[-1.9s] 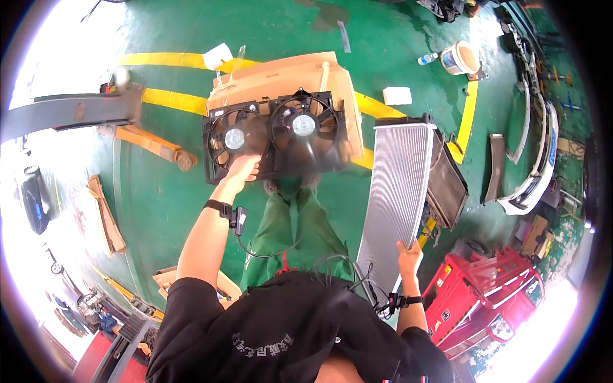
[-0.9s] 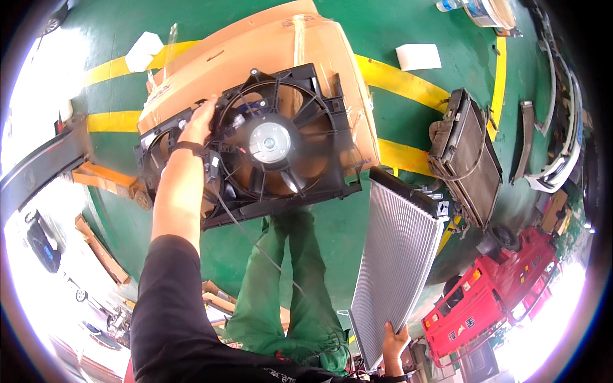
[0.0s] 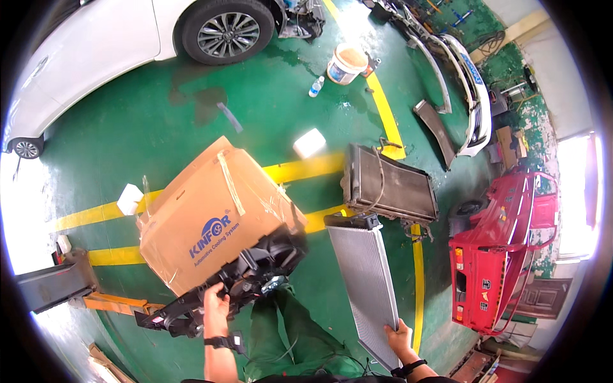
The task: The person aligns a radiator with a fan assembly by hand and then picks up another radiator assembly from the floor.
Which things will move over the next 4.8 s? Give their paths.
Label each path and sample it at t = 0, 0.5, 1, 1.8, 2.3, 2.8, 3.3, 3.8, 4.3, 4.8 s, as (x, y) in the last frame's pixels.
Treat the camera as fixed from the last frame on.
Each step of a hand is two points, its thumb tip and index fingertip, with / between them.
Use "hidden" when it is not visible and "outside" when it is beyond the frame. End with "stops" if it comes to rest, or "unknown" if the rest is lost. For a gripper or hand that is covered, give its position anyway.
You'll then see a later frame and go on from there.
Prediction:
black dual fan assembly: (235, 284) (222, 261) (233, 271) (227, 290) (232, 298) (233, 297) (239, 292) (245, 293) (252, 289) (250, 291)
new silver radiator with yellow caps: (364, 282) (378, 288) (385, 276) (251, 255) (225, 287) (220, 287) (236, 284) (247, 286) (251, 290) (253, 291)
left hand: (220, 283)/(218, 282) (211, 291)/(207, 282) (242, 309)/(233, 298) (247, 314)/(246, 310) (247, 313)/(245, 310) (246, 315)/(245, 313) (242, 319)/(242, 316) (241, 322)/(243, 317) (239, 326)/(242, 320) (237, 337)/(238, 331)
right hand: (387, 327)/(391, 322) (397, 322)/(401, 318) (412, 314)/(415, 309) (338, 286)/(334, 272) (287, 291)/(272, 284) (267, 299)/(256, 291) (256, 302)/(249, 295) (250, 307)/(246, 298) (251, 322)/(245, 314) (338, 303)/(344, 293)

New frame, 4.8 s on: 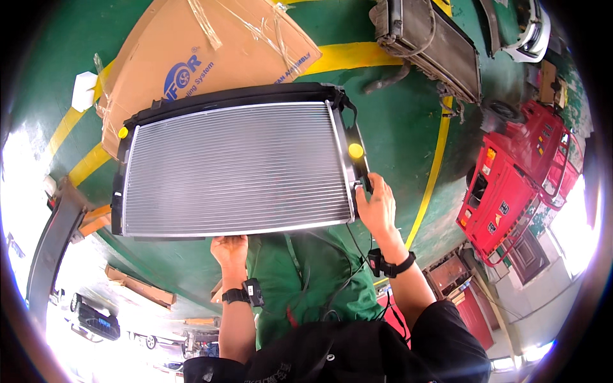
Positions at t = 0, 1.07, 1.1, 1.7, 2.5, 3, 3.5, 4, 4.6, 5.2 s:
black dual fan assembly: (235, 161) (243, 164) (243, 164) (227, 162) (191, 177) (169, 181) (162, 159) (151, 160) (182, 165) (217, 164)
new silver radiator with yellow caps: (235, 168) (243, 164) (242, 163) (225, 167) (189, 177) (164, 154) (161, 134) (151, 139) (181, 145) (211, 160)
left hand: (222, 234)/(222, 224) (226, 233)/(232, 222) (226, 233)/(232, 222) (242, 228)/(241, 216) (227, 221)/(234, 211) (201, 188)/(212, 181) (165, 184)/(158, 182) (143, 152)/(135, 172) (144, 165)/(152, 180) (166, 203)/(173, 196)
right hand: (361, 189)/(372, 174) (345, 148)/(352, 148) (344, 147)/(351, 147) (351, 143)/(354, 130) (247, 213)/(244, 186) (250, 171)/(222, 140) (235, 154)/(208, 114) (229, 149)/(204, 108) (241, 176)/(219, 143) (266, 208)/(248, 185)

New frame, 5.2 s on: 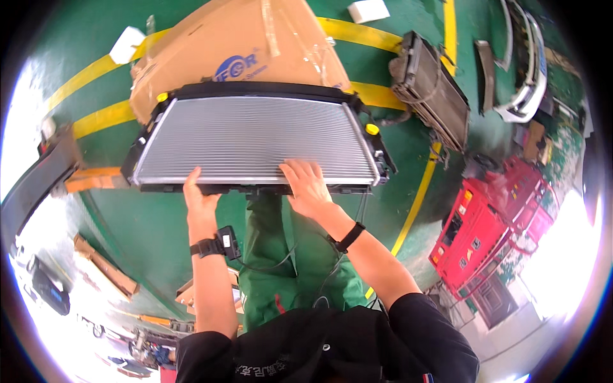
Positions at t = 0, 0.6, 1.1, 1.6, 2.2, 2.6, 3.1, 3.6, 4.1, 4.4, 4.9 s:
black dual fan assembly: (261, 144) (270, 146) (271, 141) (275, 146) (277, 138) (287, 117) (283, 120) (276, 121) (275, 107) (274, 107) (282, 108)
new silver radiator with yellow caps: (257, 139) (270, 143) (272, 139) (279, 146) (280, 139) (289, 120) (286, 121) (276, 121) (275, 108) (273, 108) (284, 108)
left hand: (200, 165)/(203, 163) (194, 159)/(198, 155) (189, 154)/(192, 152) (186, 173)/(192, 171) (190, 186)/(194, 181) (206, 170)/(214, 166) (214, 180)/(221, 177) (227, 187)/(230, 183) (231, 179)/(238, 175) (230, 178)/(239, 179) (232, 169)/(245, 176)
right hand: (292, 191)/(285, 167) (443, 145)/(438, 148) (387, 182)/(382, 180) (369, 170)/(359, 168) (366, 172)/(361, 169) (378, 125)/(372, 127) (372, 136)/(365, 137) (367, 149)/(361, 147) (370, 122)/(363, 123) (372, 123)/(364, 122) (377, 133)/(360, 136)

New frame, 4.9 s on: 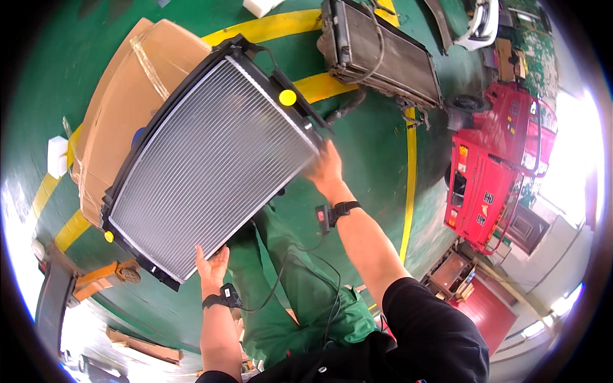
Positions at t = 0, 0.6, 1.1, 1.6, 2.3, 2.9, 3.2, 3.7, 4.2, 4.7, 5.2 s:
left hand: (195, 244)/(213, 243) (193, 249)/(204, 253) (249, 282)/(242, 286) (341, 237)/(333, 242) (365, 196)/(360, 200) (398, 183)/(394, 187) (398, 186)/(397, 190) (396, 188)/(394, 191) (393, 190)/(391, 192) stops
right hand: (330, 141)/(314, 149) (315, 198)/(299, 196) (331, 246)/(331, 243) (354, 243)/(350, 237) (401, 175)/(402, 173) (419, 159)/(421, 158) (419, 160)/(420, 159) (416, 161)/(417, 160) (414, 161)/(414, 160) (413, 167)/(414, 165) (414, 166)/(415, 165)

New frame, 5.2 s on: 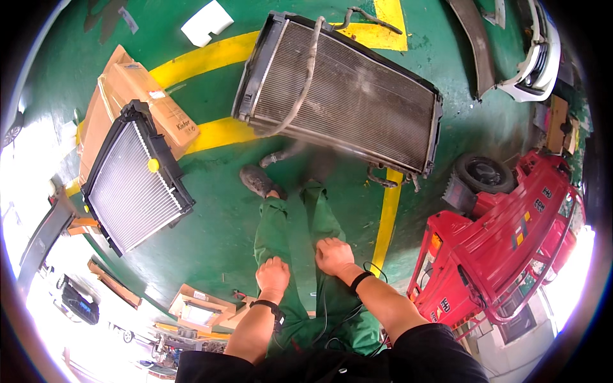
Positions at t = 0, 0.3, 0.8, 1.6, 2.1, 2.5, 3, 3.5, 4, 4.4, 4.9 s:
old dirty radiator assembly: (342, 93) (342, 93) (342, 93) (343, 92) (347, 103) (348, 108) (349, 116) (347, 119) (348, 112) (343, 114) (345, 108)
left hand: (281, 263)/(278, 266) (283, 262)/(281, 265) (286, 266)/(283, 268) (275, 264)/(272, 267) (270, 258)/(268, 262) (269, 258)/(267, 261) (268, 257)/(265, 260) (272, 259)/(269, 262) (272, 260)/(268, 263) (277, 256)/(273, 261) (271, 263)/(267, 266)
right hand: (320, 250)/(323, 249) (322, 249)/(325, 248) (297, 124)/(293, 108) (341, 135)/(339, 136) (346, 133)/(340, 138) (341, 139)/(335, 146) (346, 144)/(339, 153) (352, 143)/(343, 148) (358, 144)/(347, 144) (352, 145)/(346, 142) (357, 139)/(351, 137)

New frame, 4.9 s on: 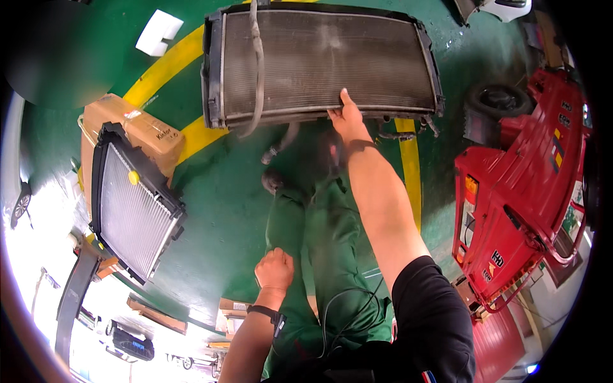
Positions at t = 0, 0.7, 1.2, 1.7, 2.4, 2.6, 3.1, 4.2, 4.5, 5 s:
old dirty radiator assembly: (324, 65) (316, 61) (310, 55) (311, 58) (322, 59) (328, 57) (329, 57) (328, 61) (324, 60) (320, 65)
left hand: (285, 254)/(281, 259) (291, 247)/(288, 252) (236, 124)/(214, 127) (242, 125)/(230, 137) (233, 120)/(224, 126) (230, 120)/(222, 126) (215, 117)/(209, 125) (205, 117)/(196, 124) (198, 117)/(190, 129) (204, 129)/(189, 140)
right hand: (344, 91)/(338, 91) (347, 95)/(343, 95) (349, 93)/(344, 94) (355, 99)/(350, 100) (433, 93)/(443, 102) (433, 84)/(445, 87) (433, 74)/(439, 80) (432, 91)/(440, 111) (428, 93)/(435, 112) (425, 100)/(429, 114)

